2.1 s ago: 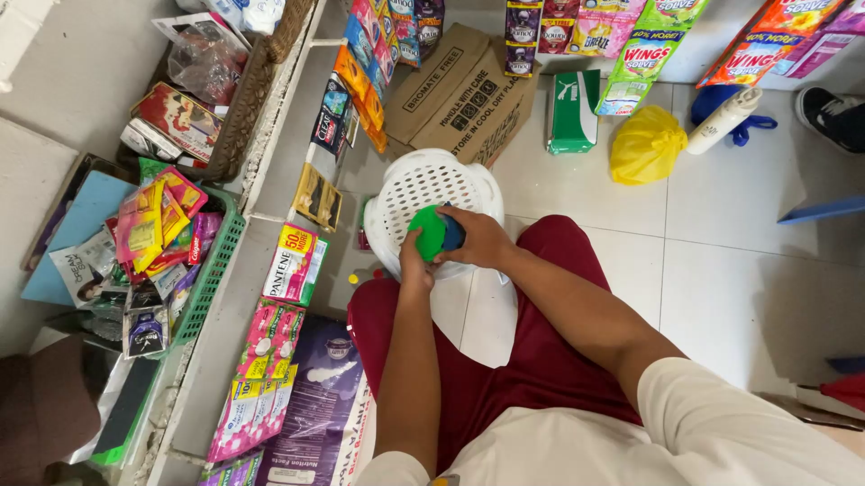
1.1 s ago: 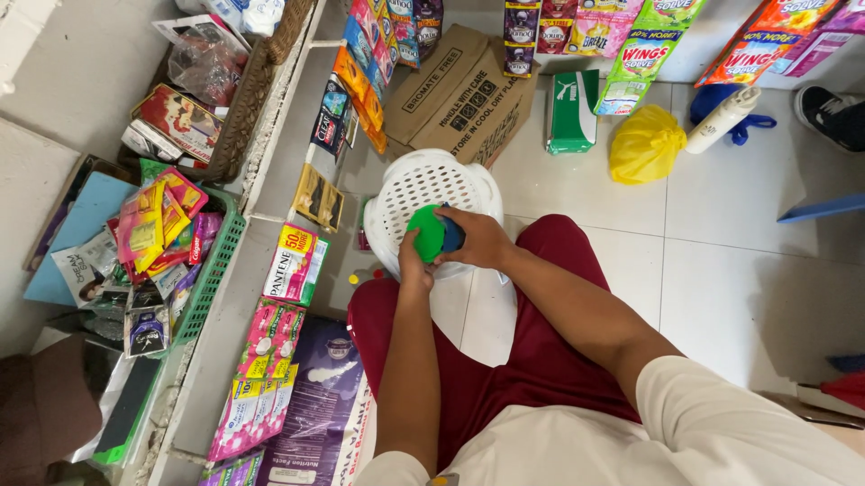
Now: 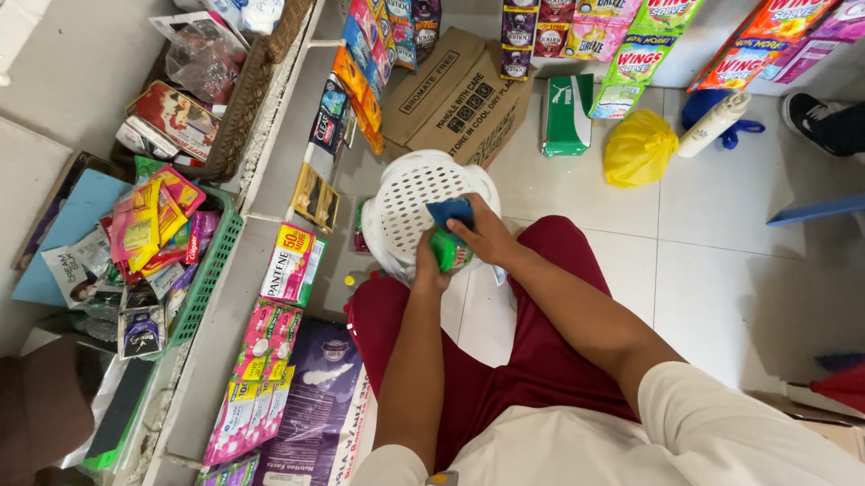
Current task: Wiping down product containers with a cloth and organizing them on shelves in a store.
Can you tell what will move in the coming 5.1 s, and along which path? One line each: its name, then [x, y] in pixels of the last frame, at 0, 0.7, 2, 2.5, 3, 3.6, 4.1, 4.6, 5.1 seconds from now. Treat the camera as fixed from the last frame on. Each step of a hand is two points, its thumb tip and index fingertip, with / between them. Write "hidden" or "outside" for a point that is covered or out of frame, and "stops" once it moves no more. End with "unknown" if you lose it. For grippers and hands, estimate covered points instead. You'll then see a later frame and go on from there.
small jar with green lid: [450, 248] [432, 230] [452, 240] [452, 245] [453, 252] [449, 249] [434, 239] stops
blue cloth: [451, 213] [439, 242] [462, 251] [465, 253] [471, 255] [468, 244] [459, 226] [453, 243] [454, 242]
left hand: [430, 220]/[445, 228] [422, 218]/[432, 225] [446, 226]/[449, 230] [448, 229]/[451, 226] [452, 238]/[453, 226] [442, 231]/[444, 217] [417, 221]/[424, 222] [425, 223]/[431, 224] [425, 226]/[431, 225]
right hand: [446, 221]/[454, 200] [445, 268]/[439, 207] [472, 282]/[457, 229] [477, 284]/[455, 233] [484, 286]/[458, 240] [471, 276]/[450, 222] [452, 263]/[462, 187] [449, 274]/[442, 207] [449, 271]/[443, 205]

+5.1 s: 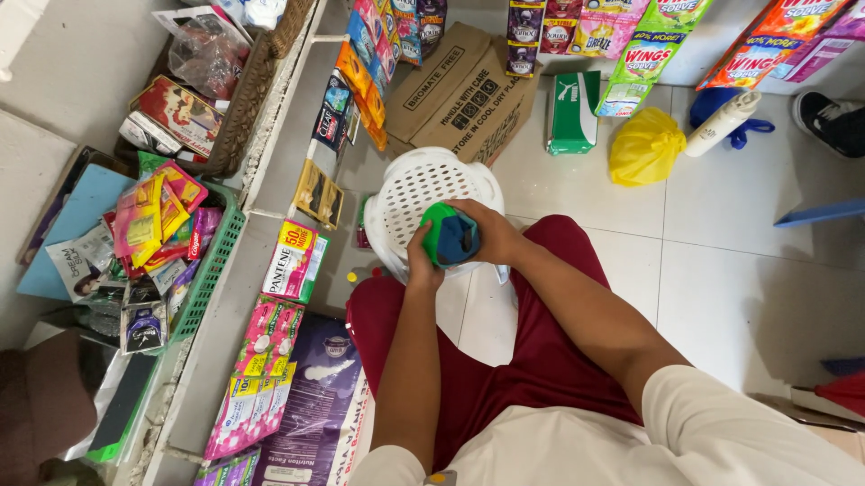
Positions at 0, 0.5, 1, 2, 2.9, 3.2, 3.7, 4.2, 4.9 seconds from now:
small jar with green lid: [442, 232] [441, 232] [447, 238] [477, 258] [428, 217] [424, 214] [453, 230] [448, 233] [461, 249]
blue cloth: [457, 239] [455, 239] [470, 210] [481, 196] [455, 209] [447, 218] [481, 211] [462, 225] [464, 225]
left hand: [427, 223]/[433, 221] [426, 218]/[432, 221] [430, 215]/[437, 224] [460, 235]/[464, 235] [416, 218]/[417, 217] [418, 217]/[420, 214] [445, 234]/[445, 220] [423, 221]/[435, 222] [441, 220]/[455, 228]
right hand: [451, 268]/[446, 202] [453, 259]/[447, 202] [465, 222]/[464, 205] [480, 215]/[483, 175] [457, 233]/[458, 213] [446, 245]/[450, 210] [474, 226]/[470, 206] [456, 243]/[452, 214] [461, 238]/[463, 221]

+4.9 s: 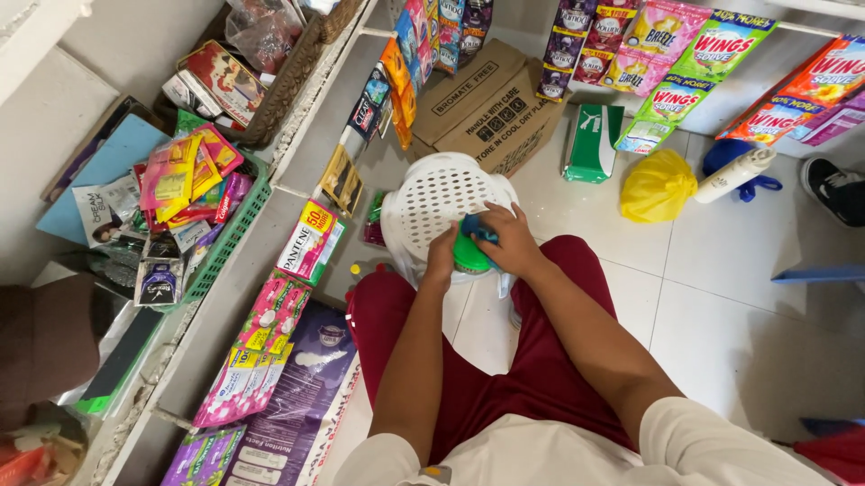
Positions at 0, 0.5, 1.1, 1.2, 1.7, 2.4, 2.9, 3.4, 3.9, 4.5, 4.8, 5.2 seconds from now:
small jar with green lid: [470, 252] [486, 265] [467, 251] [463, 239] [474, 249] [476, 246] [467, 245] [478, 257] [480, 258] [470, 253] [462, 245] [469, 252]
blue cloth: [477, 228] [481, 223] [454, 236] [456, 242] [471, 226] [488, 235] [481, 247] [480, 246] [482, 238] [471, 228] [455, 241] [468, 231]
left hand: [456, 221]/[467, 231] [472, 226]/[480, 244] [446, 221]/[455, 232] [439, 217]/[449, 230] [456, 218]/[463, 228] [459, 223]/[461, 226] [450, 223]/[453, 230] [467, 225]/[471, 236] [463, 226]/[468, 237] [455, 217]/[460, 231] [442, 222]/[452, 230] [454, 225]/[458, 231]
right hand: [473, 240]/[476, 225] [474, 238]/[478, 212] [460, 259]/[454, 226] [455, 263]/[449, 230] [479, 238]/[465, 224] [481, 244]/[489, 236] [473, 258]/[481, 248] [470, 259]/[476, 246] [472, 246]/[478, 233] [477, 237]/[469, 218] [464, 255]/[454, 235] [471, 244]/[464, 224]

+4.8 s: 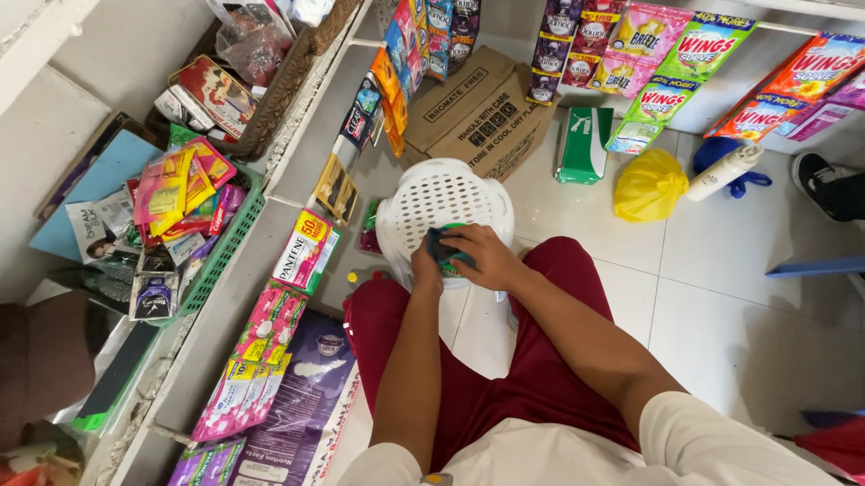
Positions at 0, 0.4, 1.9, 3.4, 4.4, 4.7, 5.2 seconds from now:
blue cloth: [443, 247] [456, 237] [450, 250] [464, 239] [460, 244] stops
right hand: [452, 261]/[442, 242] [460, 250]/[452, 231] [457, 264]/[444, 244] [468, 252]/[457, 230] [468, 252]/[455, 230] [471, 263]/[450, 239] [480, 260]/[449, 238]

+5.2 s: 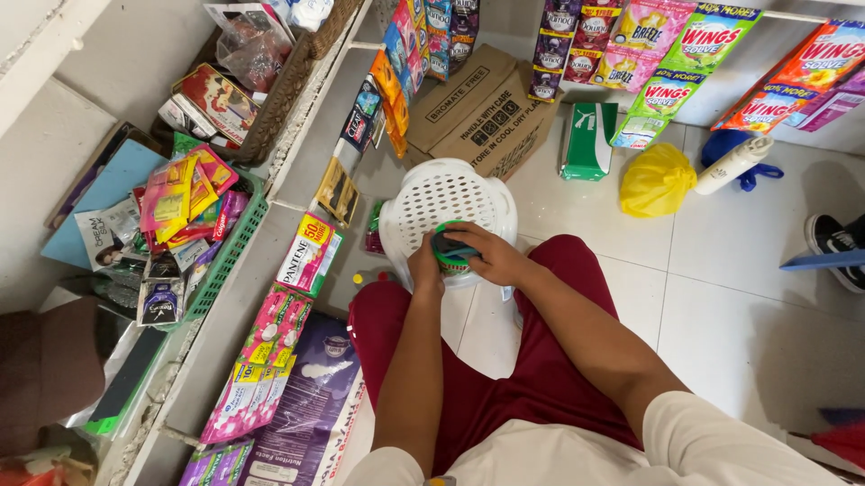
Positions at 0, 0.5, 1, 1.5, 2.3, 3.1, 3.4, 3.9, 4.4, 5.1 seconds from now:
blue cloth: [454, 244] [455, 244] [455, 245] [455, 245] [456, 244] [456, 244] [455, 244] [467, 229] [460, 237] [464, 230]
right hand: [477, 257]/[445, 236] [477, 257]/[446, 236] [477, 257]/[446, 236] [478, 258]/[447, 236] [478, 257]/[448, 235] [478, 257]/[447, 234] [478, 257]/[448, 235] [469, 247]/[461, 219] [456, 253]/[452, 227] [462, 246]/[458, 221]

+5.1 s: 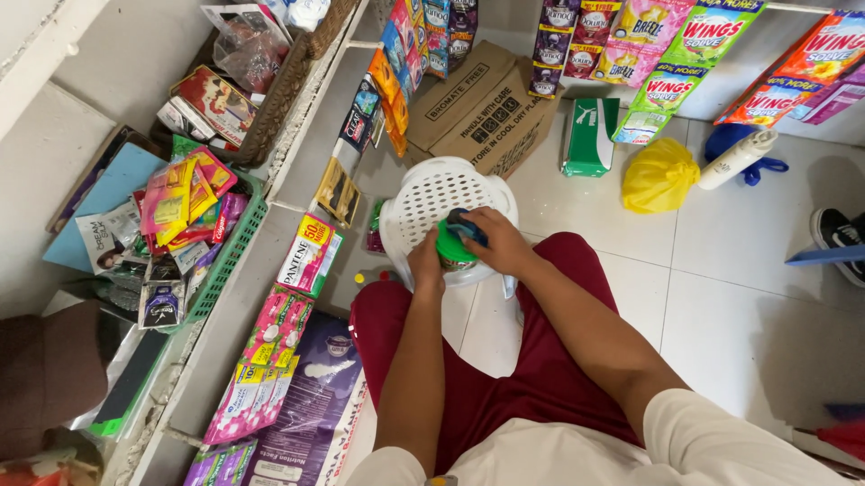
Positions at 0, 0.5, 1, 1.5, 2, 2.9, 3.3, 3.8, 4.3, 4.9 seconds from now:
small jar with green lid: [458, 243] [460, 251] [462, 252] [463, 261] [463, 265] [457, 250] [454, 247] [460, 244] [467, 222] [434, 231]
blue cloth: [465, 227] [463, 236] [462, 236] [461, 248] [459, 253] [462, 244] [462, 244] [487, 203] [500, 207] [455, 230]
left hand: [440, 222]/[441, 233] [442, 229]/[447, 237] [444, 229]/[448, 237] [451, 230]/[453, 239] [450, 231]/[456, 241] [439, 224]/[445, 236] [434, 222]/[441, 234] [435, 225]/[439, 226] [447, 224]/[435, 218] [422, 220]/[425, 215]
right hand: [463, 243]/[458, 218] [461, 248]/[457, 224] [462, 248]/[455, 223] [459, 259]/[451, 236] [455, 263]/[449, 240] [466, 257]/[453, 232] [462, 256]/[454, 234] [484, 211]/[488, 194] [479, 207]/[490, 202] [450, 252]/[445, 222]

